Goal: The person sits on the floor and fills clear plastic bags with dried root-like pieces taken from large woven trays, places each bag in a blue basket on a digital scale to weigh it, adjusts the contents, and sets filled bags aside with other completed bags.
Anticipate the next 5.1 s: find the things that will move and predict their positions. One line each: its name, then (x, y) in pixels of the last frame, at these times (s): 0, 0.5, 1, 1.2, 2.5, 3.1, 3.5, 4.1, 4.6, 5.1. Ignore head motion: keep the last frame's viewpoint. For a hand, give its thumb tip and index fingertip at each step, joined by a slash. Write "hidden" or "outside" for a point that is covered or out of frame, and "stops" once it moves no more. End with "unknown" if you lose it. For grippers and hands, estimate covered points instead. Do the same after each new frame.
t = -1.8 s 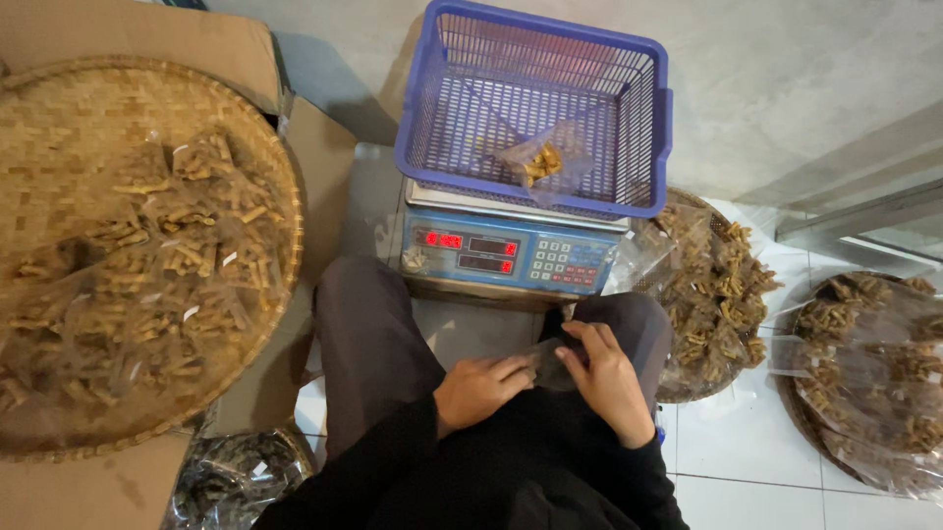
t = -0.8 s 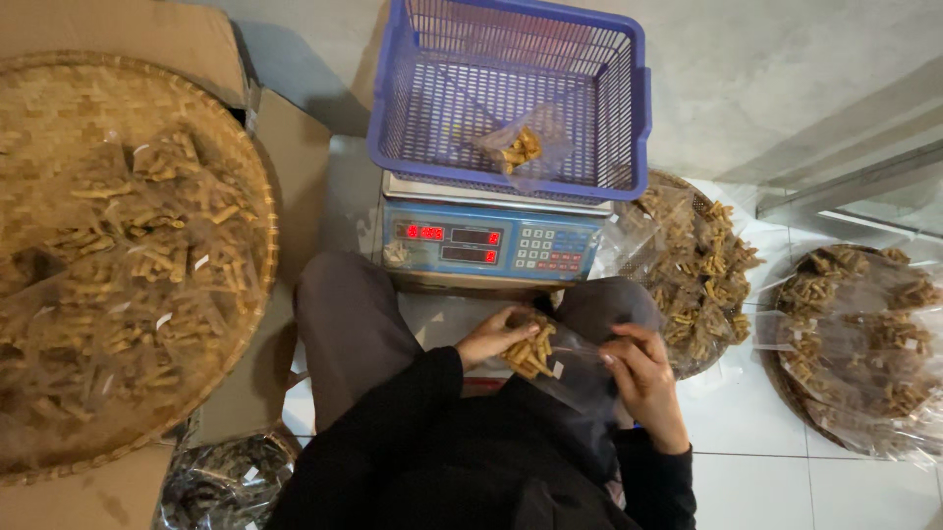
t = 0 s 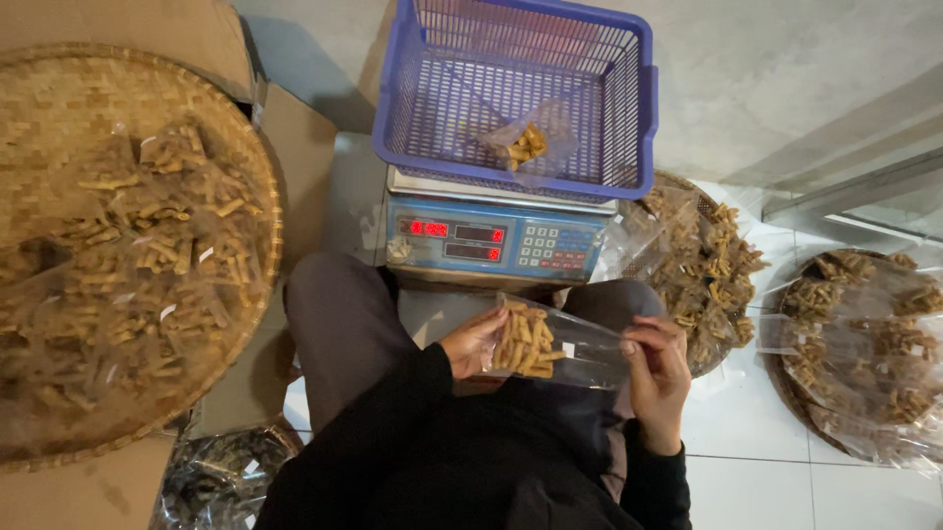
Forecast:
clear plastic bag of dried root pieces: (548, 346) (514, 319) (514, 346) (514, 344) (509, 332) (521, 341) (522, 340) (518, 332) (520, 337) (511, 336)
left hand: (504, 311)/(524, 314) (471, 299)/(474, 276) (473, 335)/(472, 302) (474, 330)/(478, 303) (464, 299)/(497, 303) (474, 305)/(500, 305) (473, 306)/(500, 304) (474, 328)/(482, 309) (472, 325)/(479, 307) (462, 322)/(470, 305)
right hand: (625, 343)/(632, 338) (568, 350)/(565, 319) (549, 369)/(546, 326) (545, 367)/(540, 333) (595, 270)/(597, 250) (581, 192)/(593, 151) (615, 359)/(608, 333) (563, 348)/(555, 312) (555, 365)/(549, 316) (549, 346)/(549, 327)

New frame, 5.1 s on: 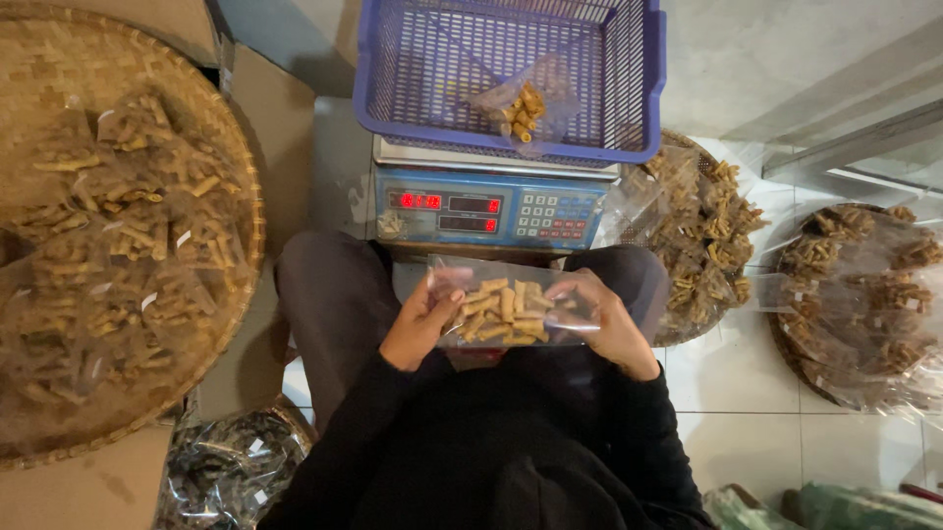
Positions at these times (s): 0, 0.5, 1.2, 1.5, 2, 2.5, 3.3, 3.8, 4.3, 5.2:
clear plastic bag of dried root pieces: (510, 308) (500, 302) (512, 307) (517, 316) (514, 315) (516, 313) (526, 300) (526, 294) (529, 289) (528, 310)
clear plastic bag of dried root pieces: (523, 107) (523, 107) (523, 107) (523, 107) (523, 107) (523, 107) (494, 81) (472, 61) outside hidden
left hand: (459, 295)/(467, 277) (458, 274)/(489, 282) (465, 274)/(493, 276) (473, 278)/(500, 279) (472, 278)/(497, 283) (485, 279)/(506, 283) (545, 92)/(508, 37) outside/(445, 4) outside unknown
right hand: (550, 316)/(549, 297) (577, 311)/(568, 292) (655, 149)/(660, 134) (630, 257)/(629, 249) (593, 269)/(599, 256) (564, 294)/(549, 275) (548, 281)/(535, 263) (550, 277)/(537, 262) (558, 275)/(546, 256) (561, 312)/(549, 287)

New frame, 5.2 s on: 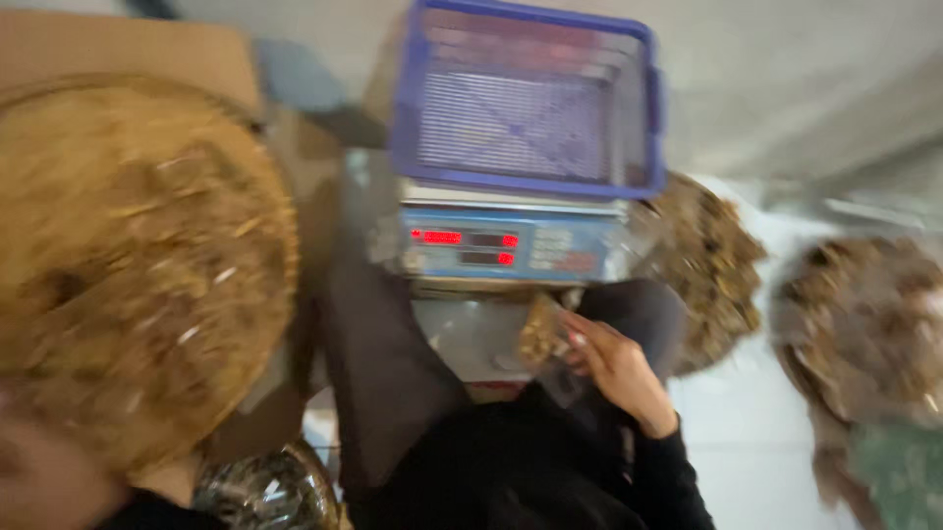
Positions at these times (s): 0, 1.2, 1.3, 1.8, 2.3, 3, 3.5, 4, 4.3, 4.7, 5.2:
clear plastic bag of dried root pieces: (547, 339) (473, 394) (478, 395) hidden hidden (552, 388) (552, 377) (559, 381) (558, 379) (550, 360) (551, 350)
clear plastic bag of dried root pieces: hidden (663, 208) (663, 208) (663, 208) (665, 209) (739, 111) (533, 140) (533, 141) (533, 141) (533, 141) (522, 142)
right hand: (579, 339)/(566, 316) (661, 294)/(654, 291) (657, 269)/(652, 265) (672, 189)/(682, 186) (676, 185)/(676, 192) (865, 81)/(850, 72) (582, 140)/(574, 128) (648, 214)/(651, 177) (647, 278)/(652, 247) (652, 248)/(647, 227) (575, 158)/(558, 149)

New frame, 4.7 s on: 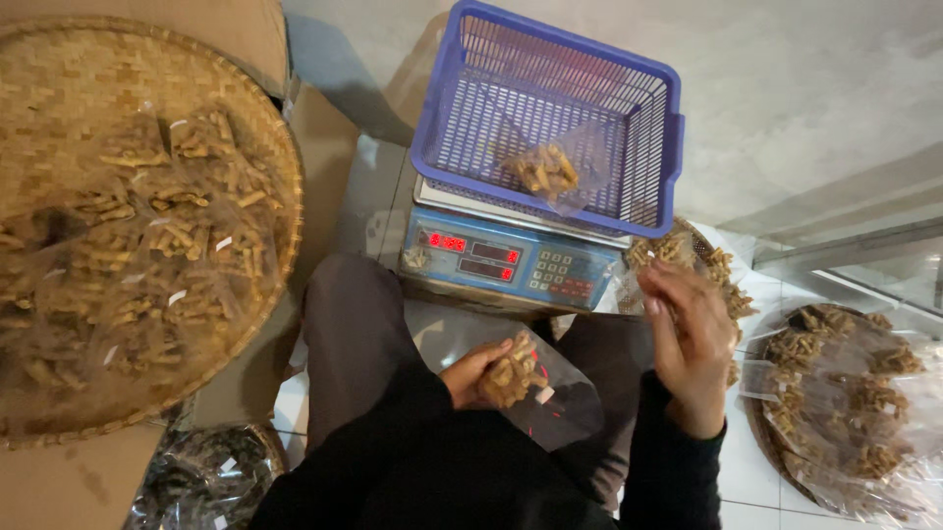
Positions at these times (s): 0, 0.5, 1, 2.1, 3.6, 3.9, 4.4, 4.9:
clear plastic bag of dried root pieces: (553, 171) (541, 168) (544, 170) (539, 152) (540, 164) (537, 162) (532, 159) (520, 154)
right hand: (653, 295)/(652, 274) (591, 194)/(576, 182) (577, 193)/(542, 162) (570, 186)/(516, 136) (573, 195)/(534, 178) (586, 201)/(541, 179) (563, 194)/(527, 168) (549, 194)/(507, 167)

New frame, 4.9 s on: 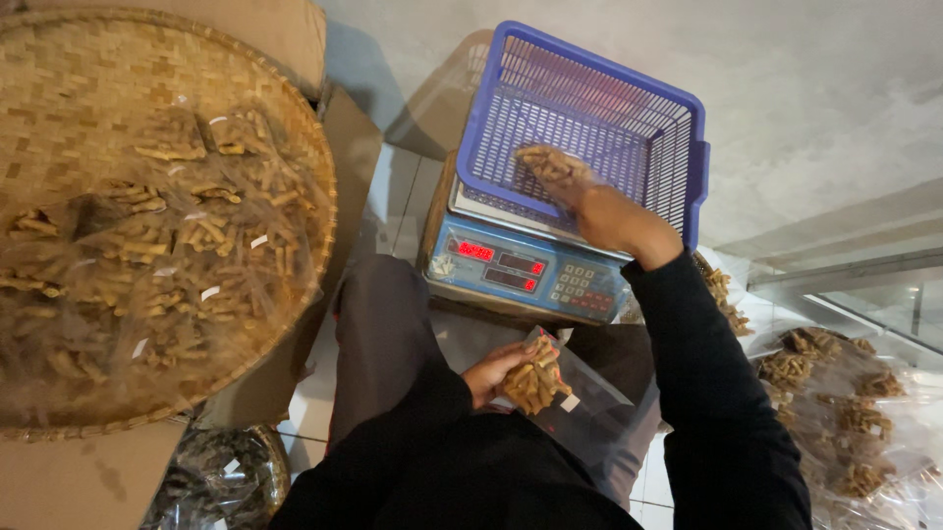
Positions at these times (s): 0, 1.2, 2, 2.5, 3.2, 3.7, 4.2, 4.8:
clear plastic bag of dried root pieces: (553, 390) (536, 366) (552, 373) (536, 365) (547, 362) (544, 361) (546, 361) (534, 355)
clear plastic bag of dried root pieces: (554, 171) (564, 173) (564, 173) (564, 173) (583, 178) (584, 181) (572, 195) (596, 183)
left hand: (534, 347)/(553, 350) (510, 333)/(535, 346) (516, 341)/(528, 343) (543, 241)/(583, 219) (571, 151)/(576, 140) (592, 166)/(588, 154) (576, 205)/(561, 191) (523, 190)/(580, 156)
right hand: (579, 211)/(539, 182) (625, 393)/(605, 361) (594, 368)/(579, 351) (567, 346)/(556, 343) stops

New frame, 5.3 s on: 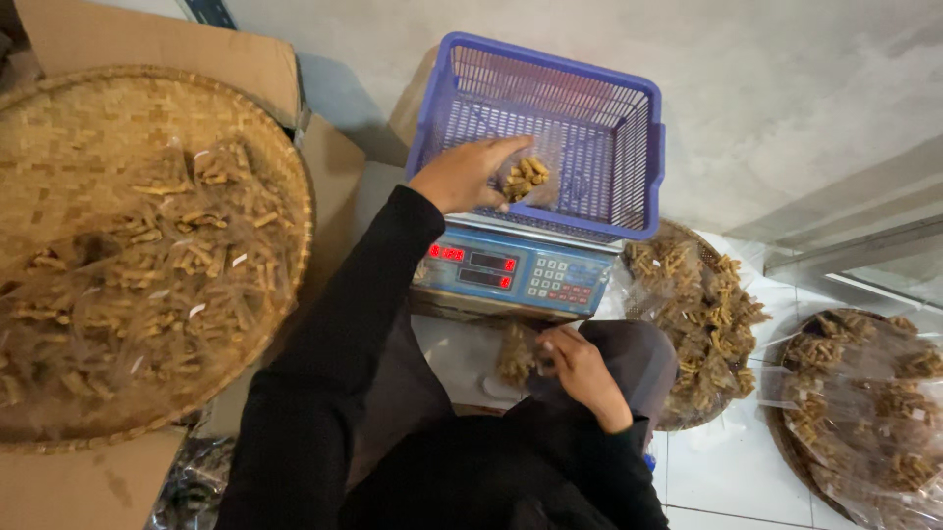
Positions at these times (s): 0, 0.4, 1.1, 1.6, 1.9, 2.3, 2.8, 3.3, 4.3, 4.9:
clear plastic bag of dried root pieces: (520, 356) (588, 347) (647, 247) (583, 196) stops
clear plastic bag of dried root pieces: (526, 175) (537, 173) (514, 124) (418, 309) (465, 353) (512, 387) (506, 391) (506, 353) (508, 347) (599, 367)
left hand: (502, 211)/(530, 131) (521, 209)/(546, 139) (474, 100)/(484, 95) (374, 278)/(386, 267) (442, 333)/(449, 321) (504, 383)/(513, 362) (504, 393)/(499, 345) (455, 352)/(477, 329) (468, 353)/(466, 325) (529, 262)/(552, 232)
right hand: (548, 344)/(539, 337) (661, 342)/(636, 330) (764, 233)/(741, 220) (634, 175)/(631, 178) (645, 222)/(665, 192) (545, 378)/(539, 352) (529, 376)/(528, 367) (585, 331)/(571, 331) (538, 371)/(535, 356) (628, 396)/(631, 380)

